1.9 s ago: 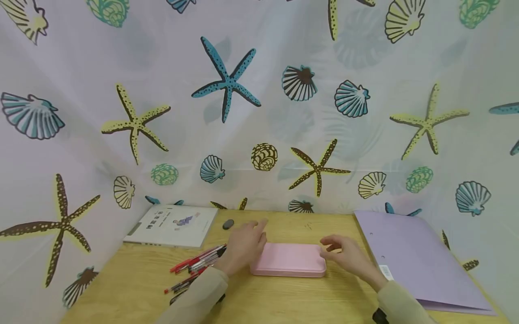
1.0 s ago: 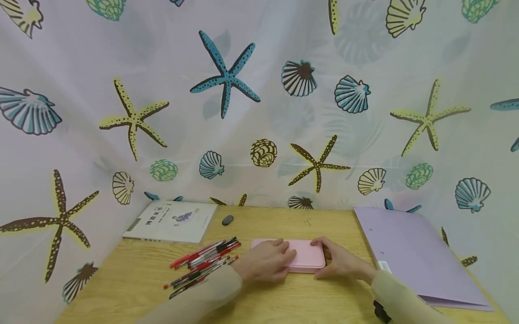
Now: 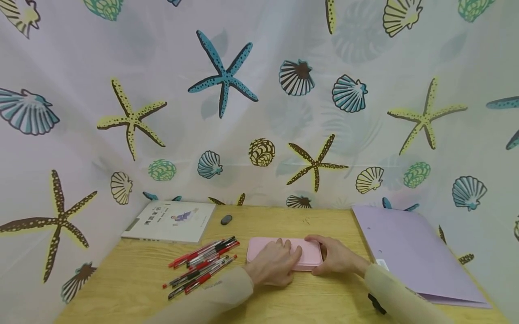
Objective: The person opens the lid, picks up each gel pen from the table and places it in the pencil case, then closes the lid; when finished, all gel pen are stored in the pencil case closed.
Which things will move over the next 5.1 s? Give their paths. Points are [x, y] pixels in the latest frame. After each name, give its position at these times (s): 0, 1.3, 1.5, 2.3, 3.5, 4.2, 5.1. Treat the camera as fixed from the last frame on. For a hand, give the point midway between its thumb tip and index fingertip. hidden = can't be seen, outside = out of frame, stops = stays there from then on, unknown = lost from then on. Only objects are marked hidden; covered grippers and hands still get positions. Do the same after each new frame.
pink pencil case: [285, 254] [286, 253] [286, 251] [286, 248] [284, 242] stops
left hand: [278, 251] [271, 229] [263, 223] [253, 219] [245, 206] [244, 209] [243, 212]

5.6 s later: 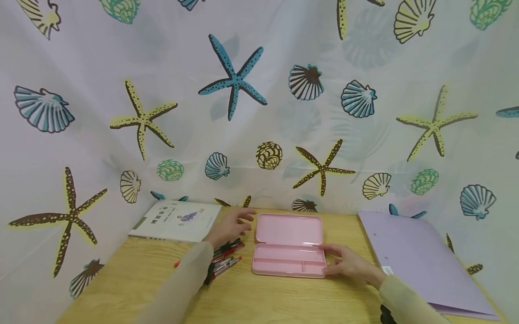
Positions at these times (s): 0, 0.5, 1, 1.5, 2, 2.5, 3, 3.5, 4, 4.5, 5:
red gel pen: [220, 271] [220, 271] [220, 271] [215, 275] [221, 276] [230, 260] [249, 247] [265, 243] [278, 246] [280, 256] [280, 258]
left hand: [242, 213] [226, 223] [215, 249] [210, 264] [215, 264] [221, 252] [239, 239] [253, 234] [262, 238] [264, 245] [261, 246]

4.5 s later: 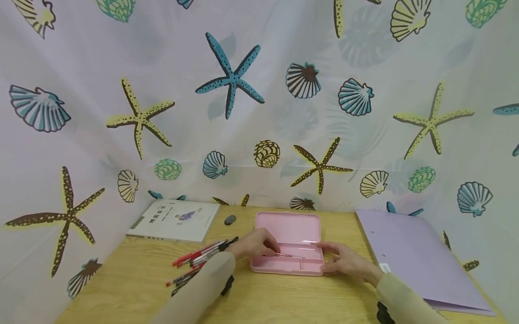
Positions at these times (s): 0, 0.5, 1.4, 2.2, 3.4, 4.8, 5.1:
black gel pen: hidden hidden hidden hidden [200, 278] [212, 266] [223, 251]
left hand: [262, 243] [260, 245] [257, 245] [243, 234] [203, 257] [209, 254] [219, 238]

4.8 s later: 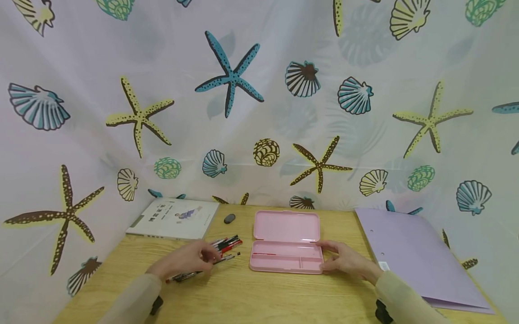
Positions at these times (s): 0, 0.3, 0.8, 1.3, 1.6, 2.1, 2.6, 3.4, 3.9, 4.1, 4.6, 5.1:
black gel pen: [212, 265] [223, 249] [234, 239] [245, 235] [250, 234] [263, 234] [274, 241] [279, 254] stops
left hand: [209, 252] [219, 237] [230, 229] [237, 226] [241, 225] [249, 227] [257, 233] [260, 243] [257, 241] [257, 241] [256, 237] [247, 231]

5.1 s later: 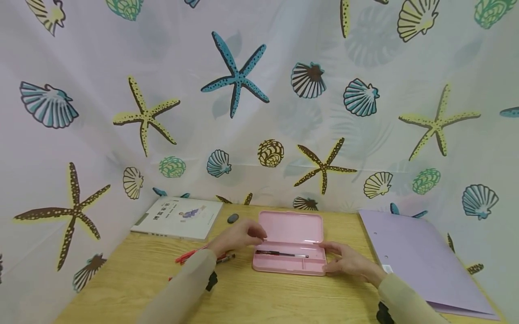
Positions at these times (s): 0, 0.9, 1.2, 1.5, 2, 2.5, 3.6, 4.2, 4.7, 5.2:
black gel pen: [207, 266] [207, 266] [207, 266] [207, 266] [207, 269] [211, 270] [235, 243] [252, 239] [260, 238] [268, 236]
left hand: [251, 231] [221, 233] [211, 241] [203, 249] [202, 257] [205, 259] [229, 232] [241, 229] [248, 229] [254, 229]

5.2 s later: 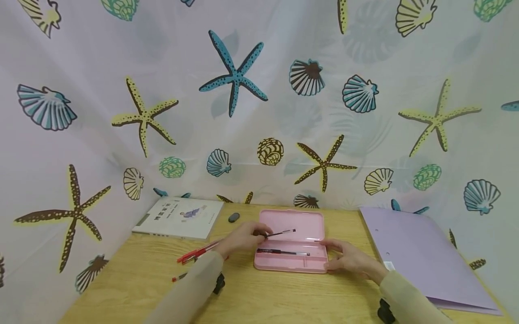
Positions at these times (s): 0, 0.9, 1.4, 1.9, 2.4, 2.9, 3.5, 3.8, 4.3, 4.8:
black gel pen: [269, 235] [283, 247] stops
left hand: [255, 228] [264, 236] [263, 239] [260, 238] [257, 238] [258, 235] [247, 229] [238, 230] [220, 234] [209, 245]

